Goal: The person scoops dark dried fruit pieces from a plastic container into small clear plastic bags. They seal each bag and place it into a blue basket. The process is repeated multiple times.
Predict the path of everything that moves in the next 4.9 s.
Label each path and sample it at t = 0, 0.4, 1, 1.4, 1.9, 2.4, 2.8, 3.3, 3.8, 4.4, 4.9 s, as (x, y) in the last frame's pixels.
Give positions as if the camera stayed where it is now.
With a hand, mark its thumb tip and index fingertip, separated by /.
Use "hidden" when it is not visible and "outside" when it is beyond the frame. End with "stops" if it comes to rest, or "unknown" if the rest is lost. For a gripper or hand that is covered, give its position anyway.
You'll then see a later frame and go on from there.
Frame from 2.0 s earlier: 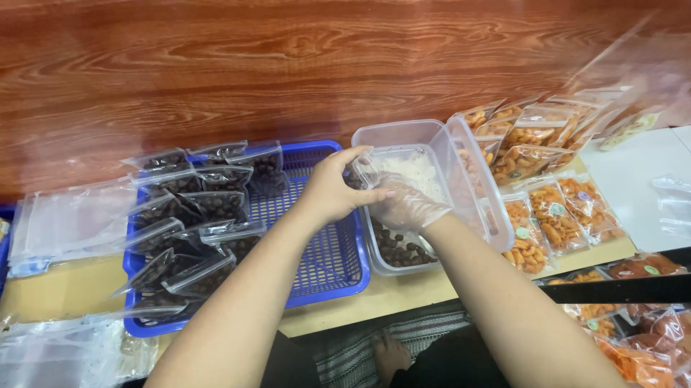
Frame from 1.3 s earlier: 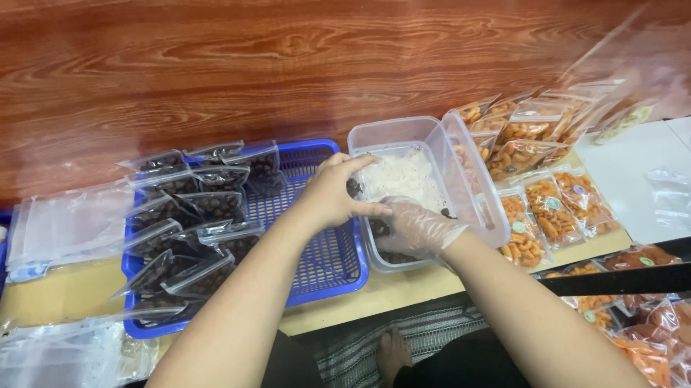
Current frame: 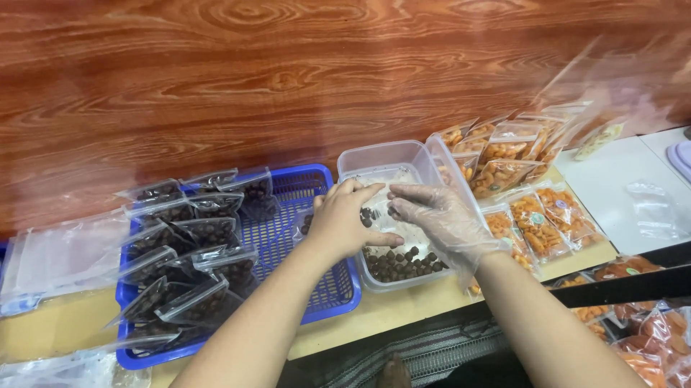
small clear zip bag of dark round pieces: (351, 218) (357, 216) (362, 208) (365, 199) (366, 213) (366, 215) (370, 206) (377, 214) (379, 208) (372, 214) (352, 205)
left hand: (405, 243)/(382, 185) (409, 237)/(384, 183) (407, 228)/(378, 177) (399, 225)/(379, 170) (391, 239)/(389, 179) (392, 241)/(387, 176) (364, 235)/(365, 176) (379, 243)/(380, 193) (369, 245)/(367, 188) (398, 245)/(382, 181) (381, 231)/(366, 180)
right hand: (390, 205)/(390, 186) (392, 196)/(391, 175) (399, 196)/(391, 176) (404, 195)/(391, 177) (386, 240)/(376, 210) (385, 220)/(381, 210) (409, 197)/(401, 194) (389, 219)/(402, 196) (397, 185)/(411, 175) (377, 221)/(382, 192) (392, 242)/(387, 225)

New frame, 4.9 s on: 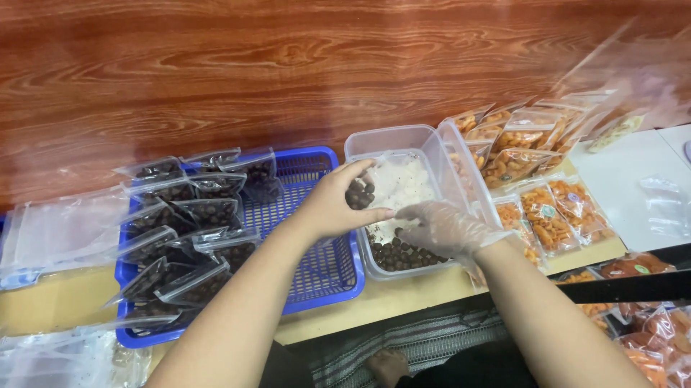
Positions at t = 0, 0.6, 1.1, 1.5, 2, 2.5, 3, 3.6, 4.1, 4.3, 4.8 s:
small clear zip bag of dark round pieces: (361, 192) (359, 192) (364, 196) (365, 200) (365, 200) (367, 204) (366, 204) (370, 203) (375, 200) (378, 200) (361, 187)
left hand: (390, 220)/(377, 166) (387, 221)/(371, 166) (386, 228)/(378, 169) (386, 231)/(382, 168) (386, 232)/(382, 170) (392, 236)/(381, 172) (391, 230)/(382, 177) (398, 230)/(384, 176) (404, 226)/(385, 170) (406, 228)/(386, 170) (386, 214)/(368, 159)
right hand: (400, 232)/(396, 214) (359, 223)/(353, 210) (416, 244)/(414, 230) (386, 256)/(374, 238) (388, 261)/(374, 241) (377, 251)/(371, 235) (408, 215)/(404, 195) (410, 194)/(407, 173) (414, 187)/(409, 161) (411, 184)/(408, 158) (405, 173)/(401, 143)

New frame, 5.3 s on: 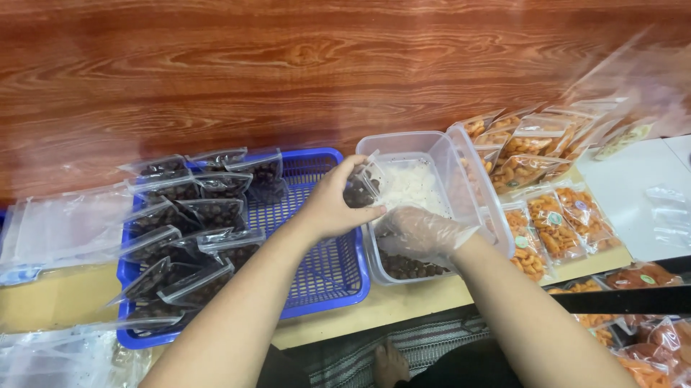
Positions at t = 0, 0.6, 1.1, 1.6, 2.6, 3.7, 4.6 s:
small clear zip bag of dark round pieces: (362, 186) (373, 198) (373, 198) (376, 206) (381, 195) (380, 212) (383, 211)
left hand: (385, 215)/(369, 160) (399, 227)/(385, 160) (400, 223)/(385, 169) (407, 230)/(401, 172) (412, 224)/(395, 162) (412, 245)/(411, 176) (417, 241)/(405, 182)
right hand: (379, 240)/(370, 234) (384, 262)/(377, 249) (403, 230)/(399, 215) (416, 200)/(419, 178) (433, 204)/(415, 166) (420, 236)/(392, 220) (414, 254)/(420, 245)

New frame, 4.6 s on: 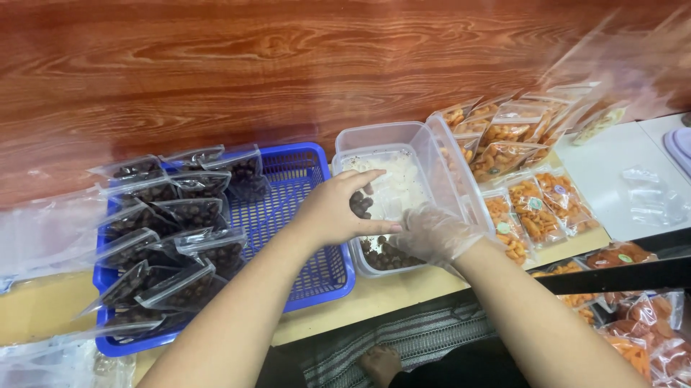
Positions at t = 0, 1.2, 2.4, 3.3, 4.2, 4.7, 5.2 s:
small clear zip bag of dark round pieces: (362, 203) (360, 199) (363, 200) (366, 195) (362, 199) (357, 200) (353, 190)
left hand: (397, 230)/(383, 173) (391, 223)/(379, 172) (397, 227)/(382, 173) (397, 221)/(382, 171) (388, 225)/(385, 162) (382, 222)/(374, 164) (377, 216)/(368, 161)
right hand: (397, 244)/(404, 235) (379, 256)/(373, 239) (401, 184)/(393, 162) (444, 166)/(410, 126) (411, 199)/(388, 206) (413, 192)/(408, 193) (372, 229)/(373, 213)

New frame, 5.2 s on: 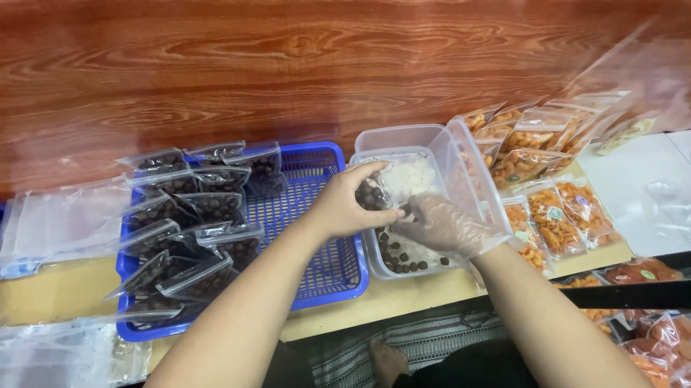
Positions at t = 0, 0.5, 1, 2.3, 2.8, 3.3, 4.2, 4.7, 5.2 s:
small clear zip bag of dark round pieces: (373, 193) (371, 195) (372, 197) (378, 211) (381, 205) (382, 203) (380, 202) (381, 203) (372, 192)
left hand: (396, 220)/(389, 165) (396, 218)/(388, 164) (397, 219)/(387, 164) (412, 236)/(408, 176) (413, 230)/(403, 171) (414, 228)/(403, 165) (415, 226)/(405, 165) (416, 232)/(409, 169) (401, 221)/(388, 165)
right hand: (389, 232)/(390, 216) (377, 242)/(373, 228) (384, 252)/(385, 243) (415, 215)/(417, 195) (418, 195)/(414, 174) (425, 188)/(419, 170) (429, 196)/(408, 199) (423, 198)/(424, 245) (434, 179)/(429, 185)

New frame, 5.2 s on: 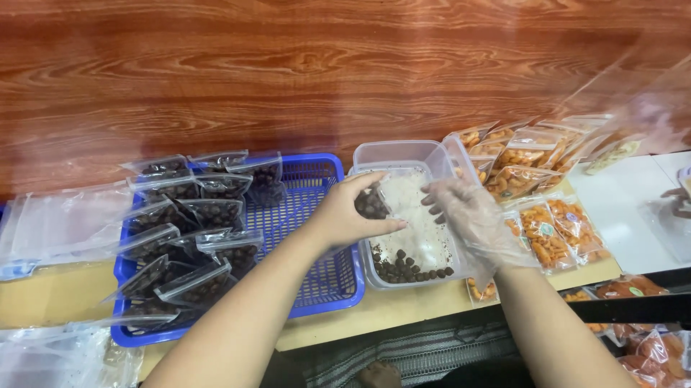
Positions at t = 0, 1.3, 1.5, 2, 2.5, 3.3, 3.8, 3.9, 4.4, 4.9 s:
right hand: (431, 191)/(426, 196) (385, 281)/(378, 271) (394, 276)/(386, 265) (413, 209)/(415, 197) (409, 200)/(409, 174) (425, 211)/(400, 192) (417, 222)/(398, 191) (413, 220)/(397, 186) (418, 221)/(394, 184) (421, 229)/(401, 193)

